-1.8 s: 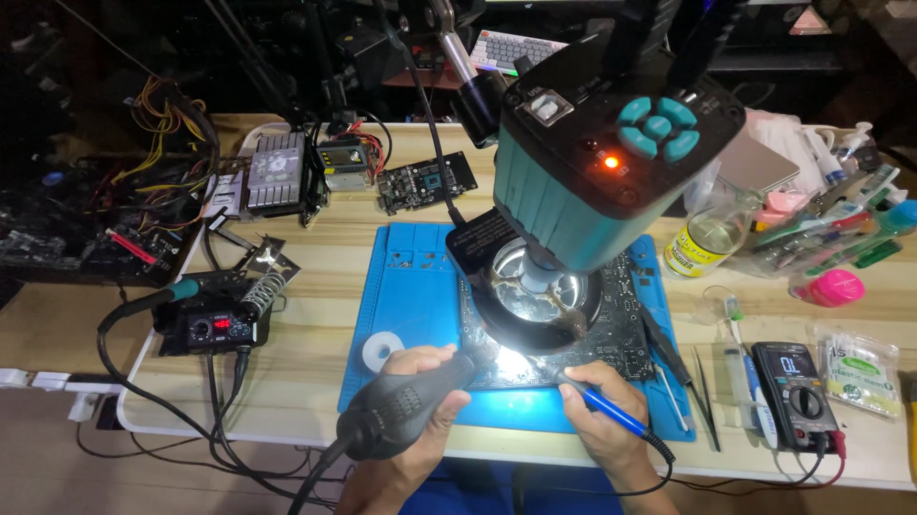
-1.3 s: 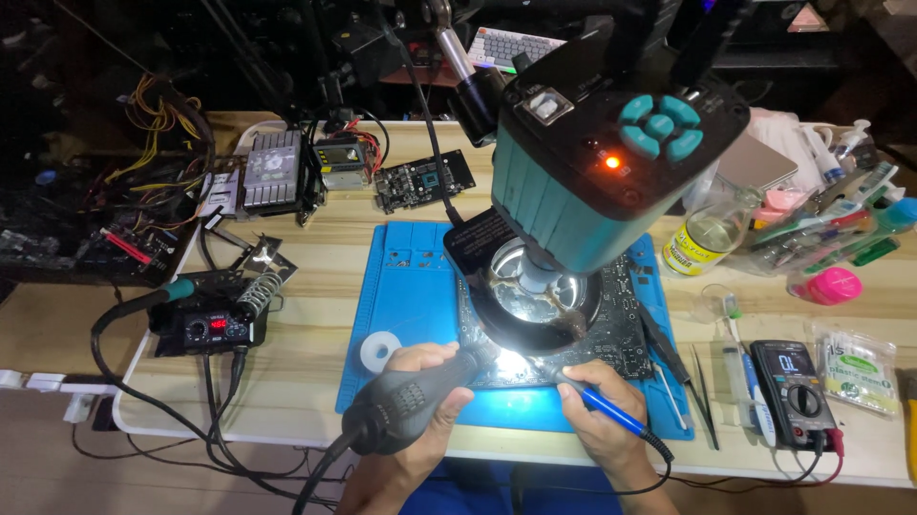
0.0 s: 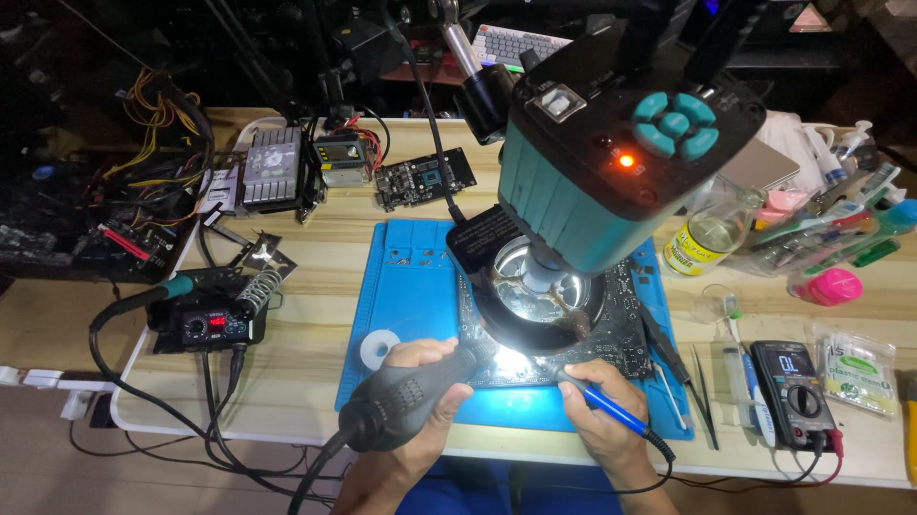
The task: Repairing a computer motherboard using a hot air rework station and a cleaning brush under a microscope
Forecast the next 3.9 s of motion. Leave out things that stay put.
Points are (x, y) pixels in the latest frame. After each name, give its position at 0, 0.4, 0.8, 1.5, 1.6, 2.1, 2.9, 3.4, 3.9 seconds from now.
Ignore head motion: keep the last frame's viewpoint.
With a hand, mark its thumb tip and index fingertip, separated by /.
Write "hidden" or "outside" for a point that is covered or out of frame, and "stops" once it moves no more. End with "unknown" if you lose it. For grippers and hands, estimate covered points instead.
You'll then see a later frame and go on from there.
black hot air gun: (404, 396) (403, 397) (402, 395) (216, 456) (187, 446) outside outside (121, 326) (125, 352)
blue soldering iron: (603, 403) (603, 403) (604, 403) (611, 409) (609, 408) (600, 416) (317, 422) (260, 388) (213, 341)
left hand: (463, 388)/(442, 355) (463, 390)/(441, 357) (462, 391)/(440, 357) (200, 511)/(210, 461) (89, 471)/(174, 480) outside/(16, 514) (37, 439)/(38, 430) (139, 364)/(158, 342) (115, 365)/(154, 344)
right hand: (566, 385)/(572, 372) (565, 384)/(571, 372) (566, 385)/(571, 373) (578, 388)/(587, 372) (576, 388)/(586, 373) (571, 400)/(581, 383) (325, 426)/(307, 404) (247, 377)/(247, 353) (225, 353)/(231, 351)

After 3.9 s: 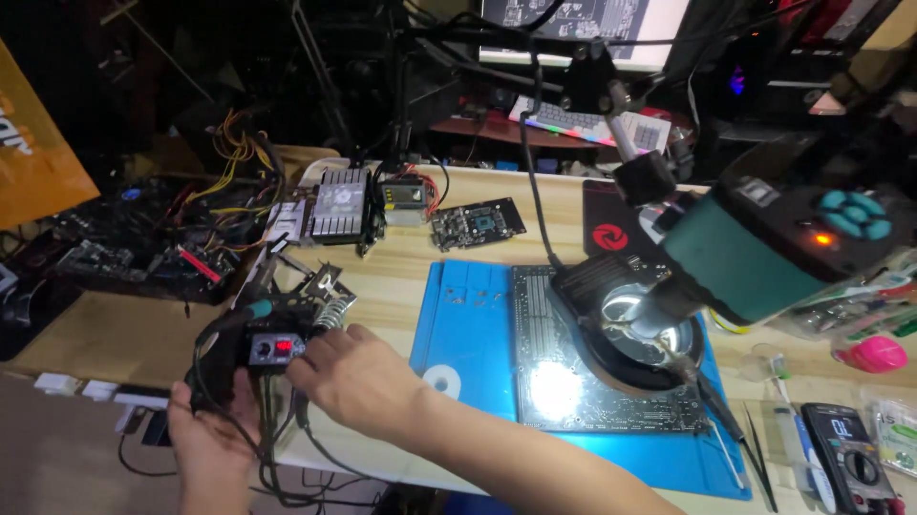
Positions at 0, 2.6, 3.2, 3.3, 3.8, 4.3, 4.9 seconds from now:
black hot air gun: (218, 369) (253, 360) (253, 360) (253, 360) hidden hidden hidden
left hand: (182, 382)/(216, 364) (551, 430)/(521, 375) (534, 418)/(514, 367) (534, 419)/(515, 370) (536, 427)/(518, 375) (540, 430)/(526, 379) (744, 409)/(736, 351)
right hand: (311, 377)/(316, 376) outside (662, 419)/(681, 402) (660, 418)/(680, 401) (672, 430)/(680, 418) (745, 475)/(750, 474) (736, 477)/(741, 481)

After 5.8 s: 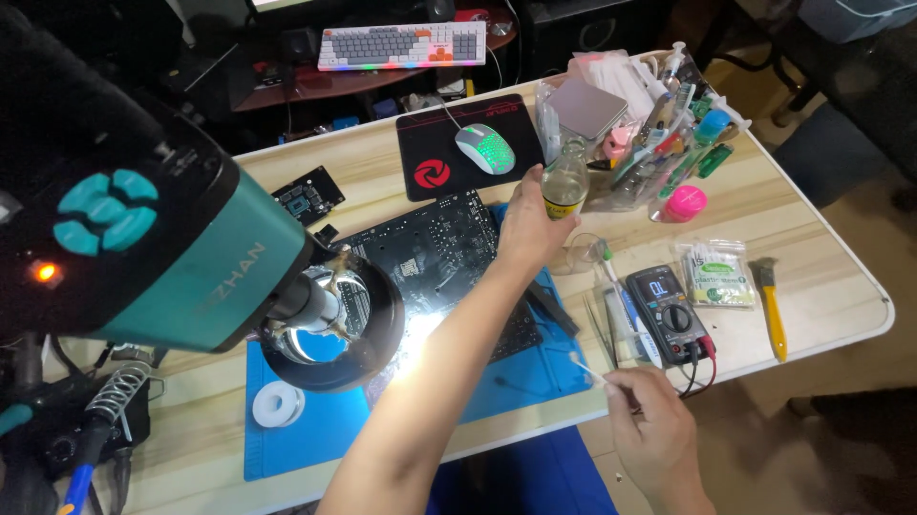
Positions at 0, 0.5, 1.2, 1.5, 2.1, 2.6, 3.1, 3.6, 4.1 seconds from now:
white cotton swab: (592, 372) (659, 353) (700, 254) (677, 253) (637, 230) (727, 294) (689, 340) (584, 363) hidden
clear bottle with yellow label: (565, 180) (569, 187) (610, 230) (619, 231) (613, 215) (566, 175) (562, 181) (549, 196) (549, 196)
left hand: (579, 220)/(536, 167) (577, 222)/(548, 177) (589, 254)/(599, 196) (589, 257)/(608, 193) (574, 234)/(592, 181) (576, 211)/(545, 166) (576, 216)/(540, 178) (510, 359)/(506, 331) (372, 411)/(352, 385)
right hand: (613, 390)/(605, 378) (673, 374)/(671, 357) (751, 260)/(734, 261) (695, 254)/(697, 241) (679, 236)/(697, 229) (737, 300)/(725, 301) (724, 357)/(722, 355) (618, 374)/(617, 371) (431, 344)/(430, 347)

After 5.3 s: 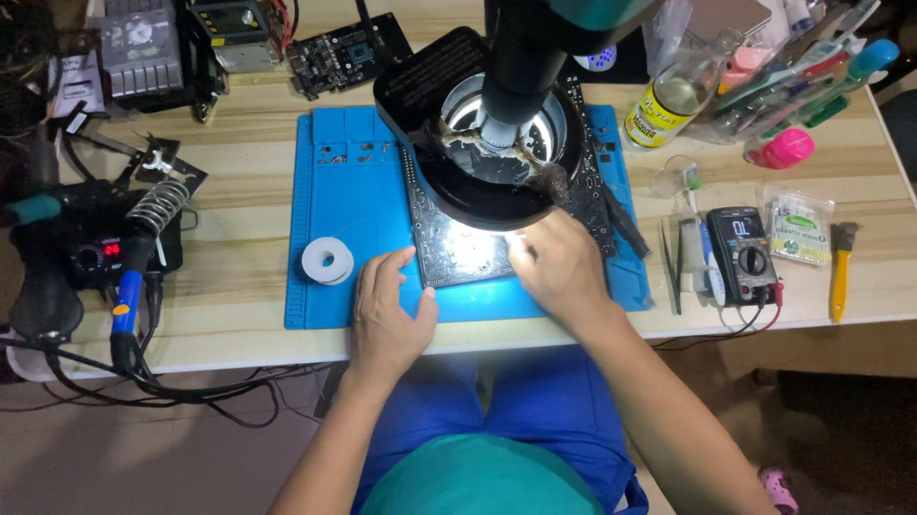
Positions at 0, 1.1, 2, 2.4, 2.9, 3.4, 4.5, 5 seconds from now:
left hand: (426, 290)/(413, 251) (423, 288)/(413, 250) (418, 291)/(413, 251) (416, 291)/(412, 249) (408, 291)/(407, 248) (406, 292)/(407, 249) (407, 294)/(411, 249) (424, 289)/(418, 255)
right hand: (517, 236)/(521, 248) (524, 233)/(530, 249) (536, 235)/(544, 253) (534, 230)/(543, 251) (504, 260)/(507, 266) (490, 292)/(489, 293) (507, 237)/(511, 250) (508, 250)/(520, 258)

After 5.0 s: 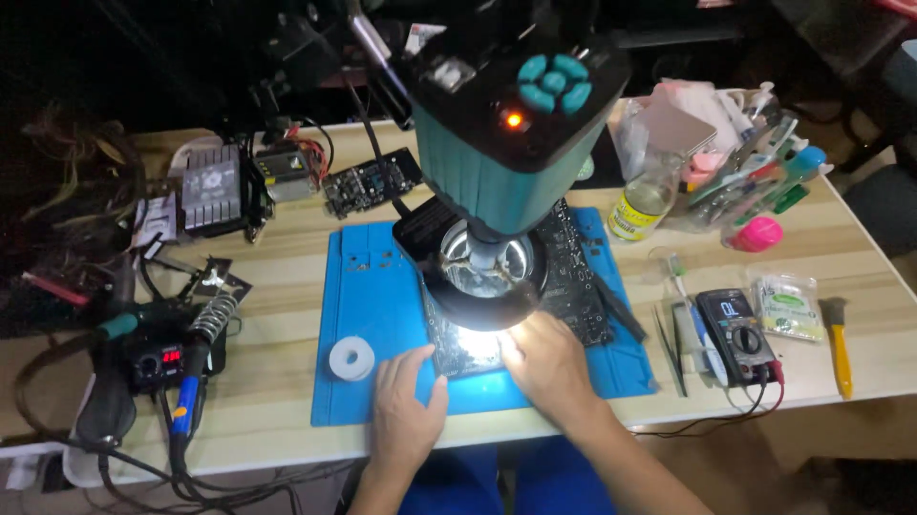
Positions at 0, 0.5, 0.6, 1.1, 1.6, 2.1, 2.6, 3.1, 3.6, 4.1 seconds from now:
left hand: (439, 378)/(432, 348) (454, 378)/(423, 337) stops
right hand: (513, 339)/(524, 346) (512, 337)/(522, 343) (504, 344)/(515, 347) (510, 340)/(518, 340) (516, 339)/(525, 340) (517, 333)/(527, 342) (532, 320)/(531, 331) stops

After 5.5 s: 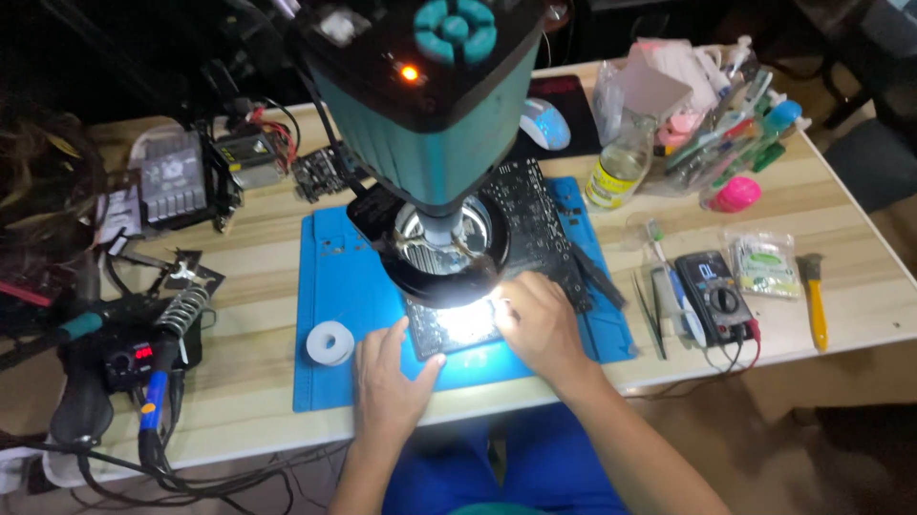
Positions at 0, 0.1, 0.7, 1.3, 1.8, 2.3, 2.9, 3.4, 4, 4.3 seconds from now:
white cotton swab: hidden hidden hidden hidden (521, 294) (615, 292) (603, 312) stops
blue and white toothbrush: (676, 283) (676, 283) (676, 283) (676, 283) (676, 283) (676, 283) (678, 278) (690, 270) (522, 329) (509, 336)
right hand: (508, 306)/(508, 309) (509, 304)/(510, 307) (507, 298)/(505, 303) (508, 297)/(509, 307) (541, 296)/(535, 300) (623, 293)/(625, 288) (693, 323)/(693, 310) (695, 320)/(703, 304) (541, 351)/(531, 330) (541, 362)/(518, 335)

